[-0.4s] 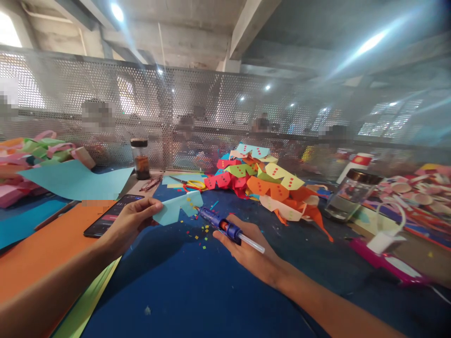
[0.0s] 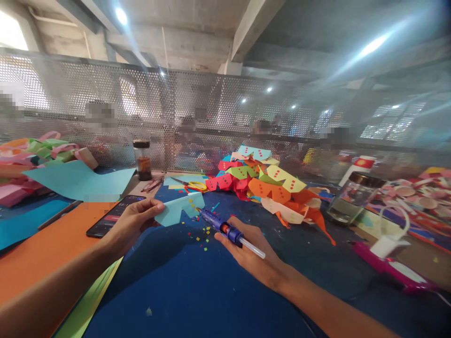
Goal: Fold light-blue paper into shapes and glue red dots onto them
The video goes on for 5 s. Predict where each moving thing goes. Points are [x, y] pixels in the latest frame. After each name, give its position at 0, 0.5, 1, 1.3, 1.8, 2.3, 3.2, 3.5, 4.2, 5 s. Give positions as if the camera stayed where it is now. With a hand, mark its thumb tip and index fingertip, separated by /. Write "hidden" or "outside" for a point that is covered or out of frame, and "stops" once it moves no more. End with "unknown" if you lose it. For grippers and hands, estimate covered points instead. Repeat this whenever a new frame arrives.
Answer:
left hand: [168, 206]/[163, 209] [167, 206]/[161, 210] [168, 206]/[161, 210] [168, 206]/[162, 211] [170, 209]/[165, 213] [172, 210]/[167, 217] [170, 209]/[165, 214] stops
right hand: [218, 234]/[230, 239] [219, 234]/[229, 239] [220, 234]/[228, 238] [220, 234]/[228, 238] [220, 233]/[229, 238] [219, 234]/[228, 237] [220, 234]/[229, 239] [220, 233]/[230, 238] [220, 234]/[231, 240] [229, 238]/[227, 237]

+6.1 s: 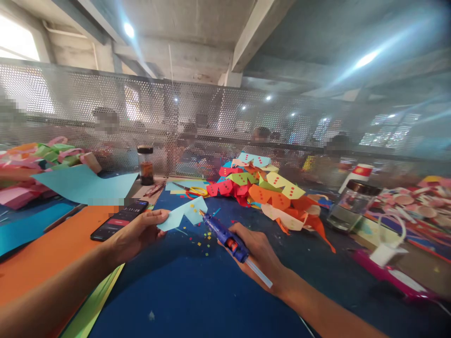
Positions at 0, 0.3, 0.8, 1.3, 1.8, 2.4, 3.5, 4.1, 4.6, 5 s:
left hand: [172, 214]/[172, 215] [171, 214]/[171, 216] [171, 215]/[171, 217] [172, 216]/[173, 218] [172, 217]/[173, 218] [170, 217]/[172, 216] [172, 220]/[174, 219] [172, 218]/[165, 228] [170, 219]/[159, 229] [170, 214]/[164, 223]

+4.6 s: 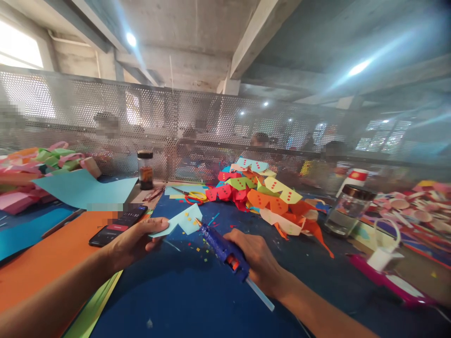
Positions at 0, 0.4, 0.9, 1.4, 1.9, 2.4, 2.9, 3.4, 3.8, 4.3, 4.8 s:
blue hot glue gun: [226, 253] [228, 253] [226, 245] [225, 244] [232, 237] [227, 241] [226, 240] [224, 242] stops
left hand: [169, 224]/[158, 235] [168, 220]/[163, 229] [169, 220]/[164, 225] [170, 221]/[164, 227] [173, 227]/[171, 230] [173, 222]/[169, 228] [172, 221]/[168, 228] [172, 222]/[171, 223] [171, 220]/[169, 221] [170, 219]/[167, 223] [171, 219]/[165, 222]
right hand: [227, 253]/[223, 246] [229, 249]/[223, 245] [227, 251]/[222, 243] [218, 250]/[222, 245] [220, 242]/[227, 246] [217, 247]/[223, 249] [217, 247]/[221, 250] [215, 249]/[222, 253] stops

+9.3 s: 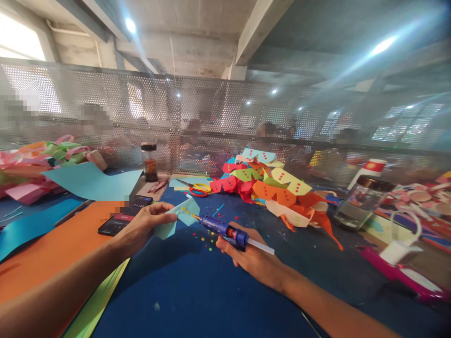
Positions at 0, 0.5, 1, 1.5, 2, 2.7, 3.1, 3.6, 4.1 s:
light-blue folded paper cutout: [178, 216] [178, 216] [178, 216] [178, 217] [178, 216] [177, 216] [180, 219] [191, 220] [192, 226]
left hand: [178, 216]/[175, 213] [178, 216]/[175, 213] [179, 217]/[175, 214] [179, 217]/[175, 214] [179, 216]/[175, 214] [179, 216]/[175, 214] [179, 217]/[178, 217] [191, 215]/[186, 214] [190, 214]/[189, 210]

